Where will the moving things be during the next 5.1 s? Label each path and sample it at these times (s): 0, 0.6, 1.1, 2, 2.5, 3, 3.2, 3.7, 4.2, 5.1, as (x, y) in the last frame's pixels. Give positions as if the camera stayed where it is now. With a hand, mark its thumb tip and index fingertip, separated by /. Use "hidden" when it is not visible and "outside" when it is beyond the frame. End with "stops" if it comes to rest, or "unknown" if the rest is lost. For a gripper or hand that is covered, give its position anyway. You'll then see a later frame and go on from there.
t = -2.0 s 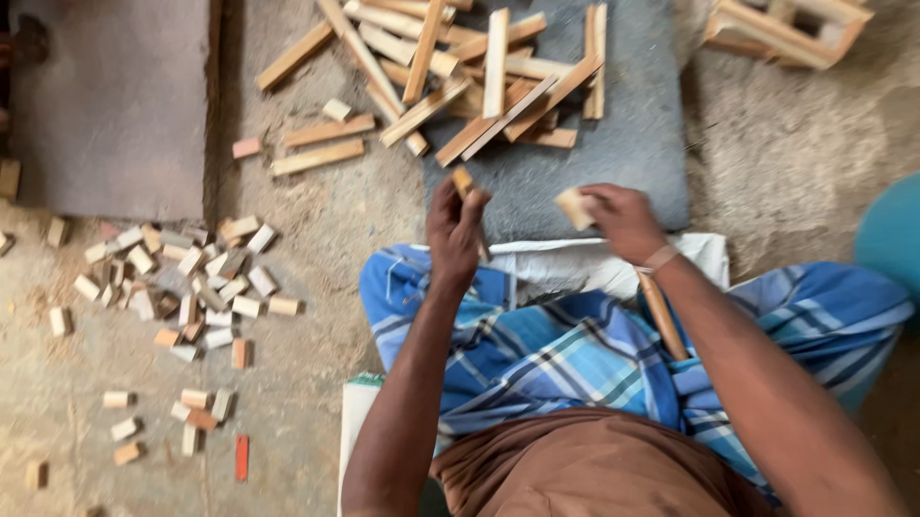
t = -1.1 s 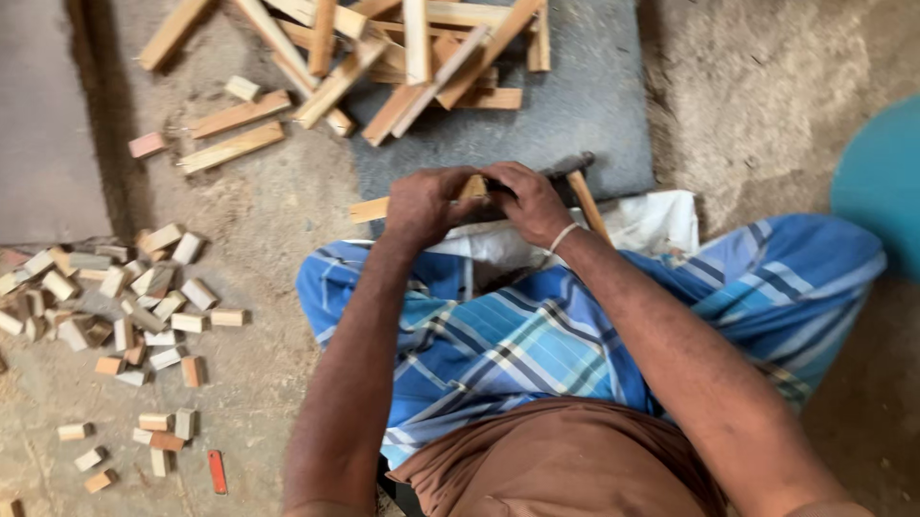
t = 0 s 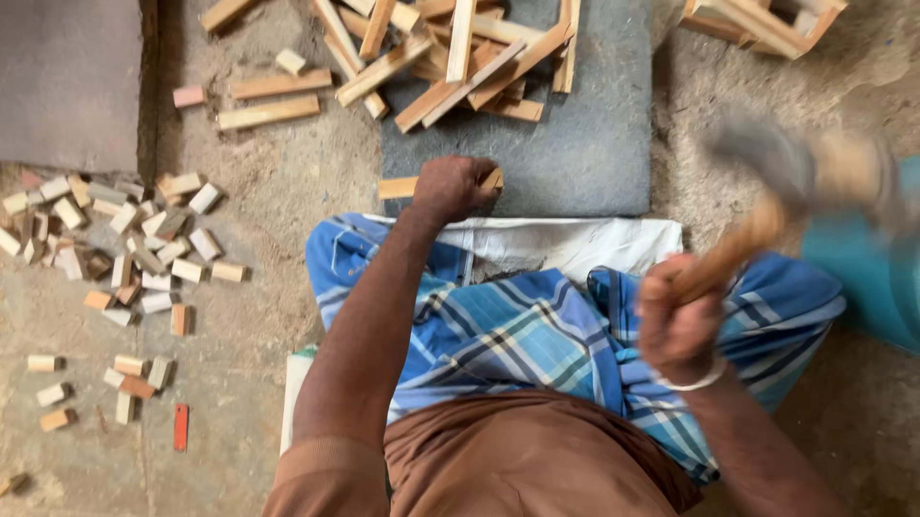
hammer with wooden handle: (736, 237) (579, 219) (615, 239) (615, 239) (615, 239) (615, 239) (605, 256) (580, 235) (592, 219) (619, 240)
long tan wooden slat: (438, 184) (440, 182) (437, 182) (490, 146) (449, 175) (445, 183) (446, 182) (448, 180) (455, 179) (481, 183)
small pale wooden block: hidden hidden hidden (674, 140) (511, 188) hidden hidden hidden hidden (532, 175)
long pale wooden slat: (473, 83) (473, 83) (473, 83) (473, 83) (473, 83) (473, 83) (473, 83) (473, 83) (473, 83) (509, 117)
left hand: (498, 194)/(496, 169) (493, 192)/(491, 179) (415, 165)/(391, 153) (505, 167)/(494, 129) (510, 192)/(512, 156) (508, 200)/(503, 176) (508, 199)/(500, 175) (512, 197)/(500, 179) (512, 196)/(505, 175) (496, 202)/(508, 187)
right hand: (631, 278)/(645, 264) (596, 269)/(616, 269) outside (690, 154)/(677, 130) (519, 193)/(517, 173) (575, 245)/(593, 212) (587, 278)/(585, 272) (589, 268)/(608, 259) (597, 268)/(618, 271) (577, 99)/(569, 108)

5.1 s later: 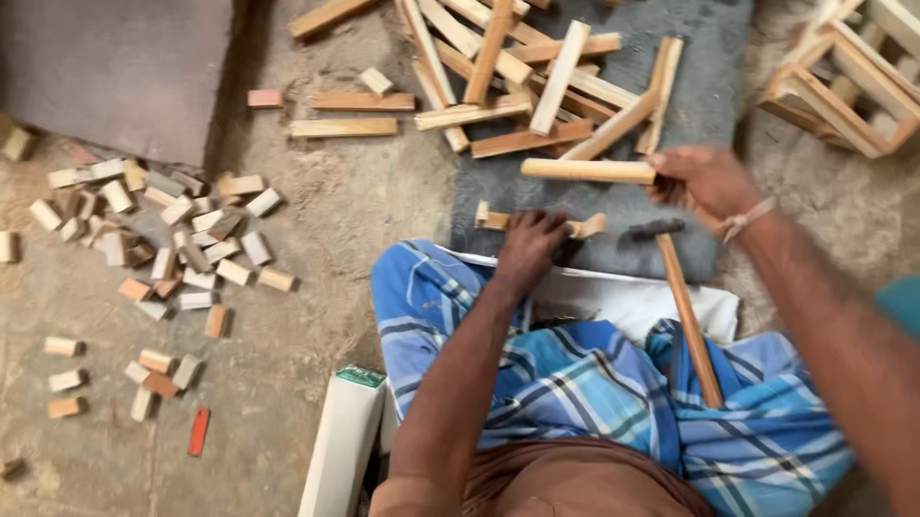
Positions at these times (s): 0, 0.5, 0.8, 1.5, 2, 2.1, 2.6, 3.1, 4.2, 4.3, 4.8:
hammer with wooden handle: (686, 309) (686, 309) (663, 297) (656, 285) (679, 280) (727, 273) (678, 285) (651, 308) (661, 283) (657, 273) (676, 268)
long tan wooden slat: (539, 224) (529, 223) (518, 223) (508, 221) (512, 216) (516, 217) (530, 156) (510, 204) stops
long pale wooden slat: (589, 171) (576, 255) (528, 213) (521, 211) (521, 211) (524, 211) (533, 169) (513, 215) stops
left hand: (551, 245)/(565, 232) (574, 204)/(560, 185) (581, 233)/(593, 198) (570, 238)/(554, 218) (572, 233)/(560, 216) (574, 233)/(568, 211) (545, 186)/(539, 175) (539, 222)/(527, 173) (559, 225)/(558, 206) stops
right hand: (654, 162)/(642, 168) (616, 320)/(615, 308) (653, 341)/(675, 305) (643, 323)/(643, 337) (678, 333)/(695, 334) (710, 343)/(719, 337) (666, 342)/(663, 357) (638, 341)/(627, 343) (662, 319)/(679, 316) (661, 316)/(682, 311) (664, 323)/(678, 333)

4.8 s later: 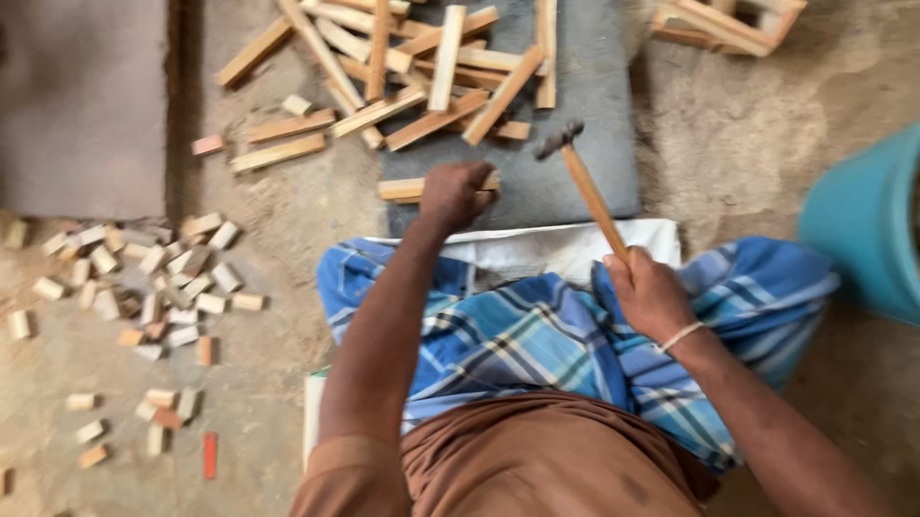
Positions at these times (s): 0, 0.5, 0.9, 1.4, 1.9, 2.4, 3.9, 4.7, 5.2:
hammer with wooden handle: (597, 205) (605, 234) (605, 234) (605, 234) (605, 234) (605, 234) (605, 234) (594, 243) (751, 205)
long tan wooden slat: (438, 184) (680, 105) outside stops
long pale wooden slat: (438, 194) (726, 115) outside outside outside outside outside hidden hidden
long two-tone wooden slat: (546, 52) (546, 52) (546, 52) (553, 63) (554, 228) (455, 207) (422, 191) (439, 208) (437, 205)
small pale wooden block: hidden hidden hidden hidden hidden outside (494, 199) hidden hidden
left hand: (498, 193)/(489, 177) (548, 203)/(532, 162) (533, 201)/(509, 174) (535, 203)/(513, 175) (557, 247)/(576, 229) (473, 218)/(459, 194) (471, 182)/(470, 154) (491, 218)/(488, 196) (495, 211)/(495, 192)
right hand: (607, 262)/(626, 269) (717, 116)/(705, 133) outside (561, 114)/(572, 98) (625, 267)/(626, 250) outside (497, 211)/(494, 190) (588, 278)/(598, 249) (668, 276)/(665, 255)

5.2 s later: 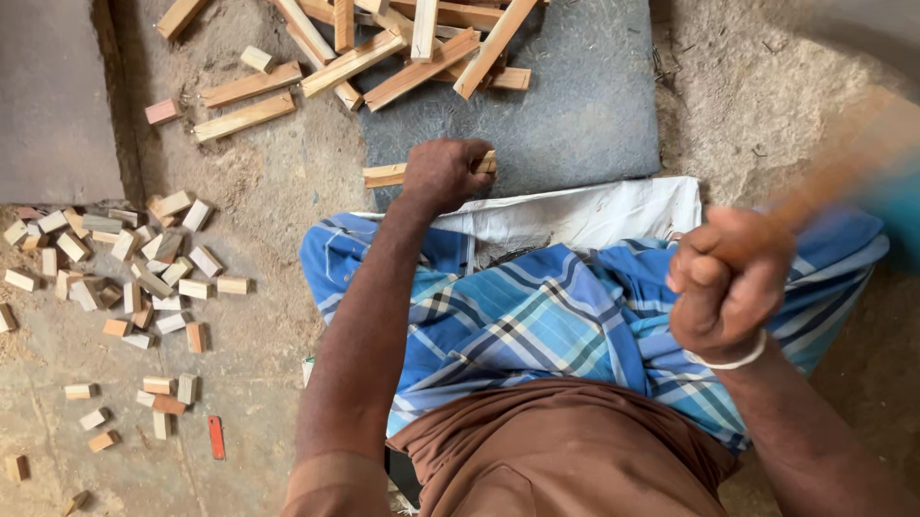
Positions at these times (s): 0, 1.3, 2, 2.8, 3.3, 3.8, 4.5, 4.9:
hammer with wooden handle: (819, 180) (610, 208) (610, 208) (610, 208) (600, 202) (579, 177) (607, 186) (603, 167)
long two-tone wooden slat: (428, 171) (443, 158) (400, 138) (432, 173) (432, 171) (433, 169) (445, 153) (454, 166)
small pale wooden block: hidden hidden (416, 178) hidden hidden hidden (387, 131) (395, 168)
small pale wooden block: hidden outside (516, 164) (491, 178) hidden hidden (507, 135) (513, 158)
left hand: (493, 175)/(493, 152) (501, 182)/(498, 147) (419, 132)/(395, 101) (493, 184)/(490, 157) (489, 179)/(487, 152) (496, 175)/(489, 151) (510, 202)/(498, 149) (519, 226)/(504, 168)
right hand: (701, 260)/(697, 233) outside (526, 170)/(533, 158) (528, 191)/(527, 150) (597, 243)/(604, 259) (608, 237)/(626, 229) (597, 207)/(616, 167) (476, 84)/(514, 57)

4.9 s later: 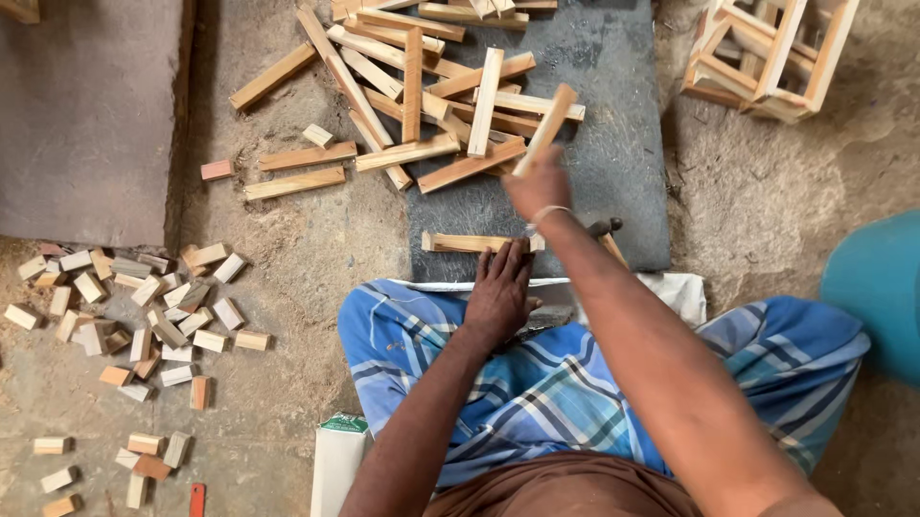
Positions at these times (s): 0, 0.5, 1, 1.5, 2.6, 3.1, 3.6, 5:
hammer with wooden handle: (618, 258) (616, 272) (614, 285) (620, 300) (596, 260) (578, 299) (623, 310) (746, 333)
long orange wooden slat: (542, 138) (573, 268) (473, 241) (482, 234) (465, 237) (468, 232) (472, 227) (478, 225)
left hand: (538, 304)/(528, 251) (558, 289)/(566, 248) (520, 244)/(513, 204) (530, 247)/(524, 221) (506, 248)/(493, 232) (616, 216)/(601, 200) (510, 249)/(509, 220) (535, 244)/(526, 220)
right hand: (509, 176)/(543, 158) (589, 283)/(588, 263) (627, 352)/(646, 310) (625, 336)/(610, 319) (613, 339)/(614, 333) (575, 340)/(579, 354) (625, 343)/(624, 359) (663, 328)/(663, 324)

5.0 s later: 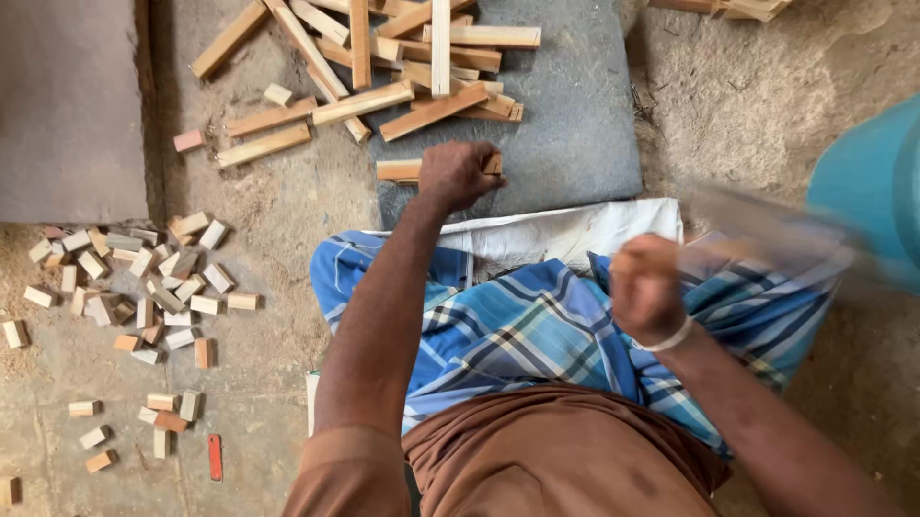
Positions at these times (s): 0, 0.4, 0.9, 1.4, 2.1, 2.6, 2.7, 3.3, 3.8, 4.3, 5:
hammer with wooden handle: (712, 247) (611, 207) (605, 243) stops
long two-tone wooden slat: (438, 175) (466, 208) (505, 202) (545, 248) outside outside outside hidden hidden hidden hidden
long orange wooden slat: (438, 167) (459, 164) (499, 145) (585, 215) outside outside outside hidden hidden hidden hidden
long whitish wooden slat: (441, 45) (441, 45) (441, 45) (441, 45) (441, 45) (441, 45) (441, 45) (509, 142) (479, 175) (431, 188) (399, 148)
small orange wooden block: hidden hidden hidden hidden hidden hidden hidden hidden (728, 175) (546, 154) (546, 154)
small whitish wooden block: hidden hidden hidden hidden hidden hidden hidden hidden (733, 149) (557, 130) (514, 185)
left hand: (505, 184)/(495, 160) (518, 205)/(511, 166) (517, 216)/(488, 143) (541, 263)/(542, 210) (507, 171)/(487, 161) (502, 153)/(475, 137) (473, 98)/(435, 79) (460, 179)/(485, 172) (449, 204)/(450, 198) (444, 208)/(431, 184) (432, 151)/(391, 116)
right hand: (626, 250)/(629, 247) (619, 262)/(625, 274) (600, 277)/(626, 235) (567, 294)/(600, 209) outside (617, 208)/(640, 173) (636, 291)/(651, 260) outside (763, 143)/(755, 132) (570, 116)/(573, 108) (518, 193)/(520, 174)

